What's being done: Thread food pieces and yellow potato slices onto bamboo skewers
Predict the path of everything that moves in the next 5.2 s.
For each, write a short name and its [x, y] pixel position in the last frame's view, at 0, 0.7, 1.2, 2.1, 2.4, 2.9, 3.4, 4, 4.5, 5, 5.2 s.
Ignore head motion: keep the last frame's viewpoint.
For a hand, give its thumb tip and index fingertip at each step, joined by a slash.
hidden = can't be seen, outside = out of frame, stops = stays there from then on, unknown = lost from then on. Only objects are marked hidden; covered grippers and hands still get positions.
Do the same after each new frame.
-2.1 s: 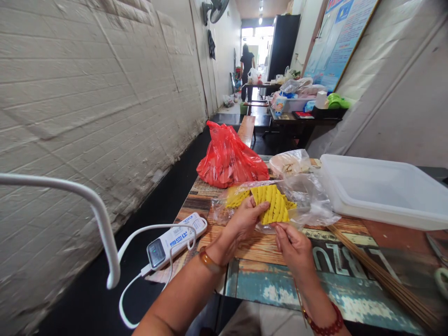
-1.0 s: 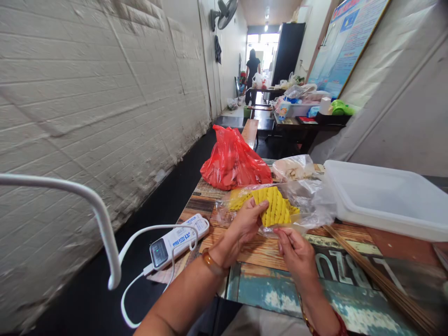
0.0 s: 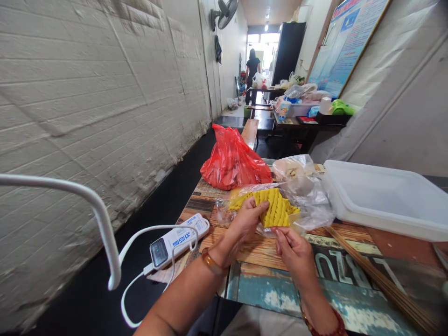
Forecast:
bamboo skewer: [285, 254] [281, 252] [283, 252] [281, 249] [281, 250] [280, 249] [279, 247] [280, 247] [276, 245] stops
left hand: [274, 203]/[277, 200] [268, 198]/[271, 197] [266, 198]/[272, 196] [268, 199]/[274, 197] [266, 197]/[270, 196] stops
right hand: [277, 231]/[272, 235] [274, 236]/[270, 238] [277, 235]/[271, 236] [275, 232]/[270, 233] [275, 233]/[270, 237] [276, 235]/[269, 233] [276, 238]/[269, 231] [276, 235]/[270, 231] [272, 232]/[266, 232] [268, 229]/[263, 233] [268, 234]/[263, 234]

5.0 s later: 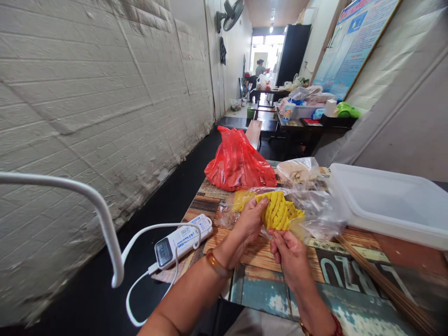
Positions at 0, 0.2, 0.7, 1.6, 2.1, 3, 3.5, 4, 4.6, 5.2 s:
yellow scored food slice: [278, 210] [276, 211] [276, 213] [275, 211] [275, 211] [274, 211] [283, 207] [281, 208] [257, 211] [246, 204]
bamboo skewer: [279, 247] [278, 247] [279, 246] [277, 244] [277, 243] [278, 244] [294, 242] [298, 240] [267, 234] [244, 232]
clear plastic bag: [301, 208] [301, 208] [301, 208] [301, 208] [301, 208] [301, 208] [301, 208] [288, 222] [279, 212] [281, 218]
left hand: [270, 198]/[278, 198] [271, 198]/[275, 198] [269, 198]/[274, 199] [267, 197]/[273, 197] [268, 198]/[273, 197] [267, 196]/[273, 198] [262, 191]/[271, 196] [252, 207]/[249, 188] [236, 189]/[236, 192] [235, 193]/[234, 196]
right hand: [274, 231]/[269, 236] [273, 237]/[268, 237] [275, 242]/[270, 240] [275, 243]/[269, 239] [274, 241]/[268, 241] [277, 247]/[270, 242] [297, 253]/[288, 243] [304, 254]/[290, 242] [270, 240]/[262, 234] [244, 240]/[241, 228]

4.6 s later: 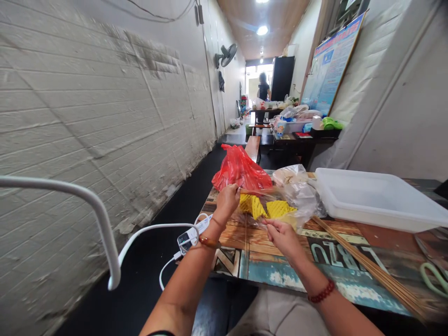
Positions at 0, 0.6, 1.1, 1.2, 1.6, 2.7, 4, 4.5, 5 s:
yellow scored food slice: [257, 207] [248, 204] stops
bamboo skewer: [265, 222] [248, 224] [246, 225] stops
bamboo skewer: hidden hidden hidden hidden hidden hidden [281, 267] [302, 272] [300, 262]
bundle of bamboo skewers: [365, 262] [365, 262] [365, 262] [365, 262] [365, 262] hidden [384, 233] [328, 240] [321, 233]
left hand: [239, 190]/[240, 193] [239, 193]/[239, 196] [241, 194]/[241, 195] [241, 194]/[240, 191] [271, 213]/[272, 211] [319, 262]/[320, 262] [266, 280]/[266, 287] [270, 274]/[268, 284] [278, 257]/[277, 262]
right hand: [267, 224]/[261, 223] [248, 227]/[245, 222] [243, 231]/[240, 228] [247, 235]/[243, 232] [295, 244]/[287, 237] unknown

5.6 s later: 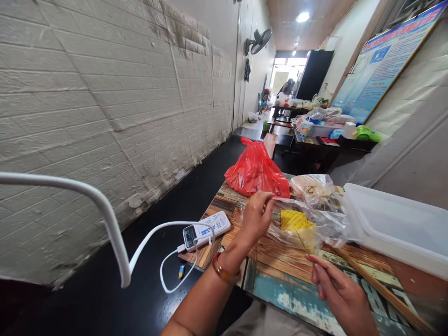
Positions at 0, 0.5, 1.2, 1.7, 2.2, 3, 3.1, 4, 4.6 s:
bamboo skewer: [308, 252] [305, 248] [307, 249] [317, 250] [324, 257] stops
clear plastic bag: [293, 222] [291, 222] [293, 218] [294, 220] [301, 221] [321, 225] stops
left hand: [272, 203]/[276, 199] [256, 200]/[254, 196] [264, 196]/[265, 194] [298, 235]/[297, 236] unknown
right hand: [313, 269]/[305, 258] [309, 258]/[303, 251] [307, 260]/[302, 252] [317, 258]/[311, 249] [318, 244]/[314, 236] stops

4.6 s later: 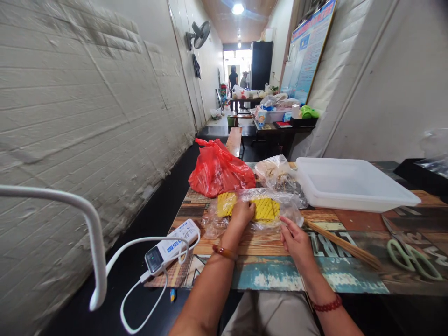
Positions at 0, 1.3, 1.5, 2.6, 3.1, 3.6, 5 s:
bamboo skewer: [286, 233] [288, 232] [288, 233] [289, 231] [281, 257] [281, 262] [280, 256]
left hand: [254, 204]/[254, 209] [261, 202]/[256, 205] [257, 197]/[256, 198] [258, 199]/[259, 197] [258, 202]/[257, 197] [259, 200]/[259, 196] [262, 205]/[261, 197]
right hand: [280, 225]/[279, 217] [282, 225]/[280, 217] [282, 225]/[280, 217] [282, 216]/[279, 208] [272, 235]/[267, 224] [269, 230]/[266, 221] [270, 235]/[265, 223]

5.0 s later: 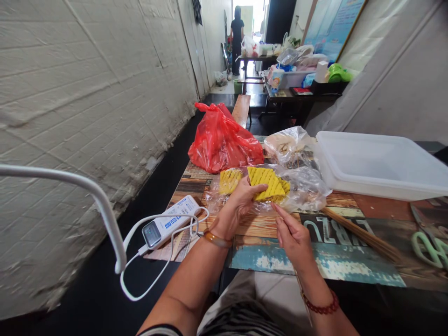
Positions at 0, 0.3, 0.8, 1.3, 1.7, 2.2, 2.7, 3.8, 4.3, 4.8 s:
bamboo skewer: [287, 243] [287, 243] [287, 242] [289, 241] [288, 241] [289, 241] [288, 241] [290, 232] [290, 231] hidden
left hand: [271, 187]/[269, 176] [271, 187]/[268, 176] [271, 188]/[268, 176] [270, 187]/[267, 176] [270, 187]/[268, 177] [270, 187]/[267, 176] [270, 186]/[267, 175] [278, 195]/[274, 175] [280, 196]/[273, 174] [271, 185]/[271, 176]
right hand: [276, 219]/[271, 205] [277, 219]/[272, 205] [277, 218]/[271, 205] [278, 220]/[270, 206] [276, 219]/[269, 205] [276, 219]/[269, 205] [275, 217]/[269, 204] [281, 212]/[274, 202] [280, 208]/[273, 204] unknown

